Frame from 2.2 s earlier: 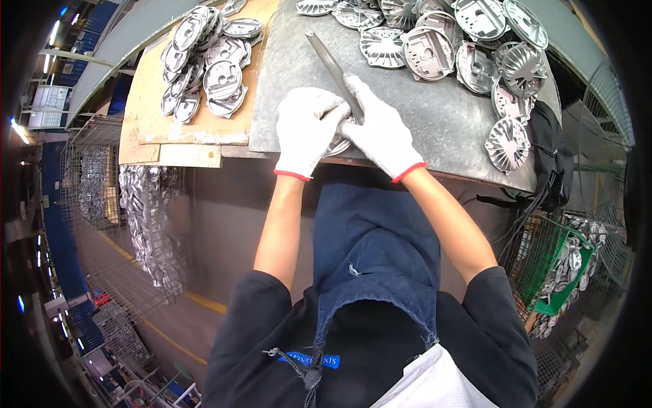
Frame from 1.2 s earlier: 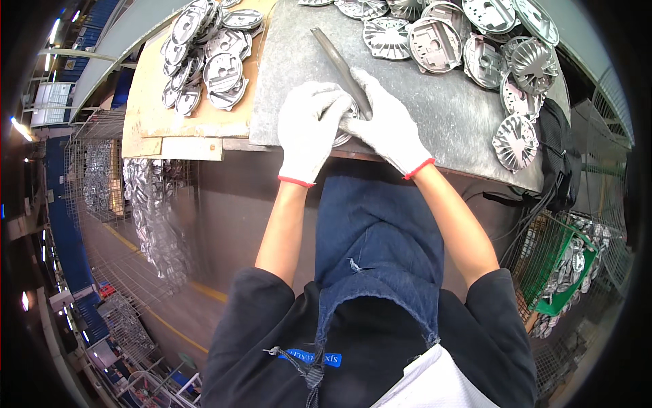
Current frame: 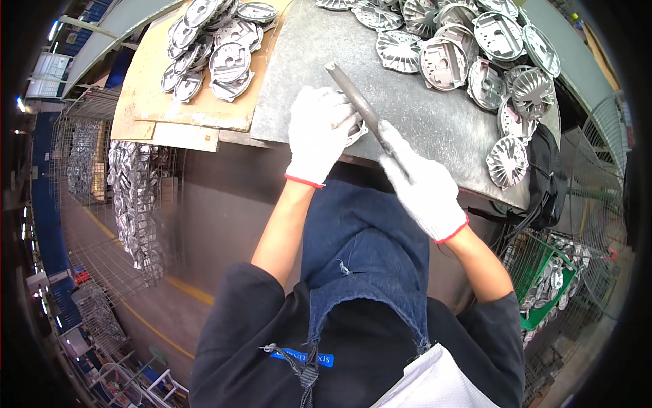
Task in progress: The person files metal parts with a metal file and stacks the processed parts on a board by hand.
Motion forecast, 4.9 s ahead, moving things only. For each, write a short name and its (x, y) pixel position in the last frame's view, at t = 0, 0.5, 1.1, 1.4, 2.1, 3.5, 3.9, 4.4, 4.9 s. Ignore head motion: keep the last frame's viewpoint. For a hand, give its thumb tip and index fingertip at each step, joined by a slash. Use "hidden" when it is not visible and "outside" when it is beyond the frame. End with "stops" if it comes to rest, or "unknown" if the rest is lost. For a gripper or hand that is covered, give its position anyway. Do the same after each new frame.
long metal file: (362, 108) (389, 76) (363, 107) (385, 95) (361, 90) (343, 77) (350, 75) (351, 73) (353, 88)
round cast metal part: (340, 118) (341, 119) (341, 120) (334, 120) (341, 124) (321, 116) (330, 124) outside outside
left hand: (353, 117)/(353, 109) (357, 115)/(354, 108) (355, 118)/(354, 104) (291, 102)/(290, 89) (353, 132)/(349, 115) (311, 78)/(302, 77) (322, 106)/(319, 111) (229, 0)/(224, 1) outside
right hand: (387, 160)/(389, 118) (402, 156)/(409, 110) (383, 157)/(389, 118) (379, 147)/(402, 105) (357, 147)/(382, 101) (338, 116)/(357, 88) (348, 120)/(364, 85) (354, 121)/(368, 87) (355, 136)/(372, 104)

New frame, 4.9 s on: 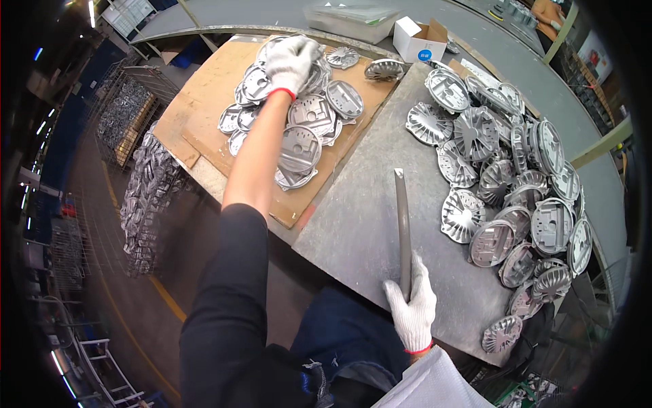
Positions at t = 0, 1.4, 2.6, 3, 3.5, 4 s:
long metal file: (404, 233) (397, 231) (444, 239) (446, 253) stops
round cast metal part: hidden hidden (386, 198) (393, 268) stops
left hand: (316, 46)/(310, 47) (367, 49)/(377, 53) (379, 170)/(381, 181) (361, 275)/(358, 266) (403, 244)/(401, 232) (408, 243)/(405, 230)
right hand: (387, 282)/(414, 253) (380, 285)/(410, 254) (415, 287)/(446, 255) (422, 297)/(452, 271) stops

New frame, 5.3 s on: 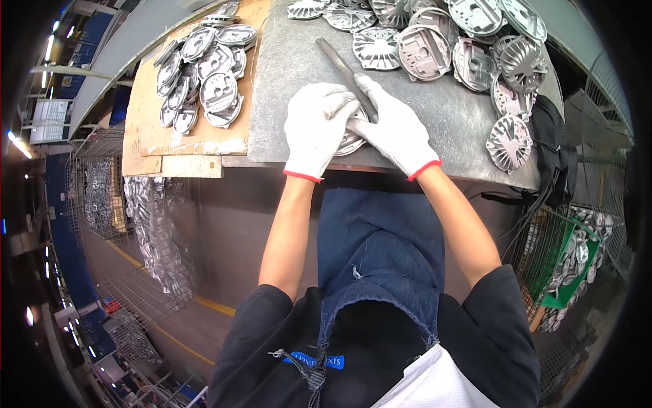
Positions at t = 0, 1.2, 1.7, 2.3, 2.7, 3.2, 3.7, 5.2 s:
long metal file: (348, 78) (347, 79) (388, 54) (370, 89) (365, 111) (359, 80) (349, 83) (378, 98)
right hand: (349, 118)/(362, 74) (350, 122)/(356, 81) (399, 109)/(406, 72) (404, 155)/(401, 111) (404, 162)/(401, 119) (361, 126)/(378, 80) (353, 123)/(362, 84) (392, 142)/(393, 102)

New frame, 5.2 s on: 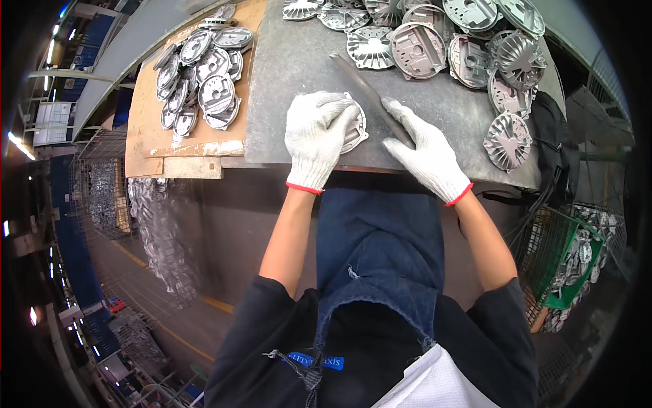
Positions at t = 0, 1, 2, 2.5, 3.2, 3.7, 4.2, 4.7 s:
long metal file: (373, 98) (356, 112) (367, 114) (348, 80) (343, 80) (344, 79) (356, 79) (355, 77)
round cast metal part: (338, 123) (346, 123) (350, 122) (345, 119) (343, 122) (335, 122) (352, 137) (177, 44)
left hand: (352, 113)/(350, 105) (359, 119)/(357, 115) (360, 120)/(356, 114) (362, 116)/(358, 113) (363, 118)/(358, 114) (315, 90)/(310, 86) (344, 125)/(342, 130) (176, 63)/(184, 61)
right hand: (387, 142)/(388, 101) (393, 162)/(387, 120) (398, 158)/(391, 127) (355, 125)/(364, 82) (352, 122)/(360, 86) (347, 135)/(362, 90) (363, 132)/(372, 88) (363, 128)/(372, 87)

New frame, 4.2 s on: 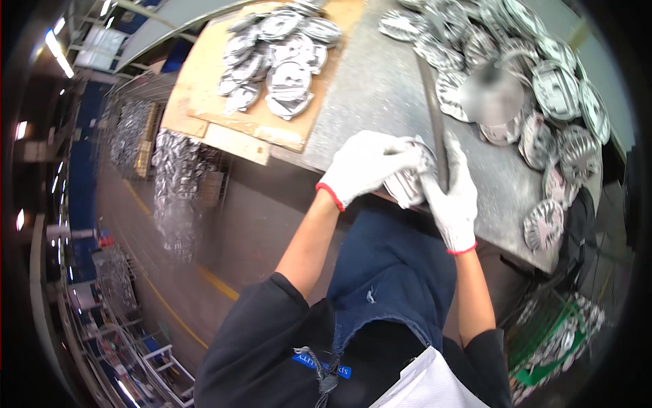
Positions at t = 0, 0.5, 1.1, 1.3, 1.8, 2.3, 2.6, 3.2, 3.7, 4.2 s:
long metal file: (436, 120) (436, 119) (462, 119) (510, 124) (517, 138) (519, 140) (515, 138) (448, 120) (405, 116) (412, 106)
round cast metal part: (410, 171) (263, 15) (280, 24) stops
round cast metal part: (501, 118) (501, 118) (501, 118) (500, 117) (427, 111) (381, 143) (379, 141) stops
left hand: (413, 162)/(406, 164) (262, 35)/(268, 35) (460, 73)/(460, 78) (487, 93)/(485, 97) (418, 116)/(415, 116) (371, 105)/(369, 105) (387, 111)/(382, 107) (389, 117)/(385, 108) stops
right hand: (426, 173)/(447, 135) (427, 170)/(448, 133) (438, 166)/(467, 136) (470, 168)/(500, 145) (485, 176)/(513, 154) (488, 174)/(516, 153) (485, 172)/(513, 151) (451, 177)/(465, 136) (421, 162)/(419, 119) (424, 165)/(428, 121)

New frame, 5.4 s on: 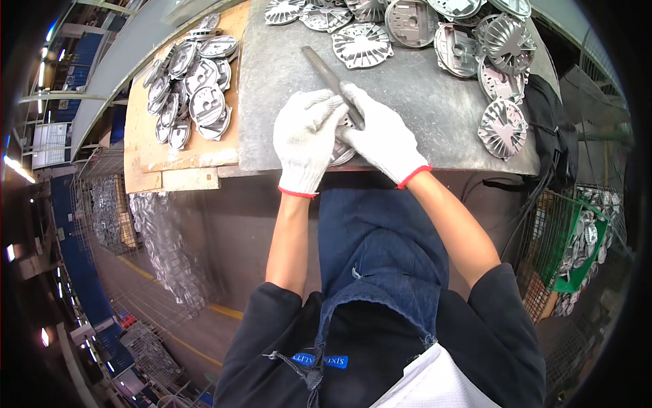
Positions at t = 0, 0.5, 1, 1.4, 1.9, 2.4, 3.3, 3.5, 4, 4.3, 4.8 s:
long metal file: (334, 85) (348, 76) (353, 73) (348, 76) (347, 92) (356, 81) (335, 81) (334, 84) (330, 90) (331, 87) (334, 86)
right hand: (340, 126)/(348, 85) (356, 124)/(361, 79) (359, 120)/(367, 78) (361, 111)/(368, 79) (389, 154)/(381, 108) (394, 153)/(394, 102) (347, 125)/(352, 80) (344, 125)/(350, 82) (340, 131)/(348, 88) (338, 131)/(347, 88) (346, 142)/(353, 87)

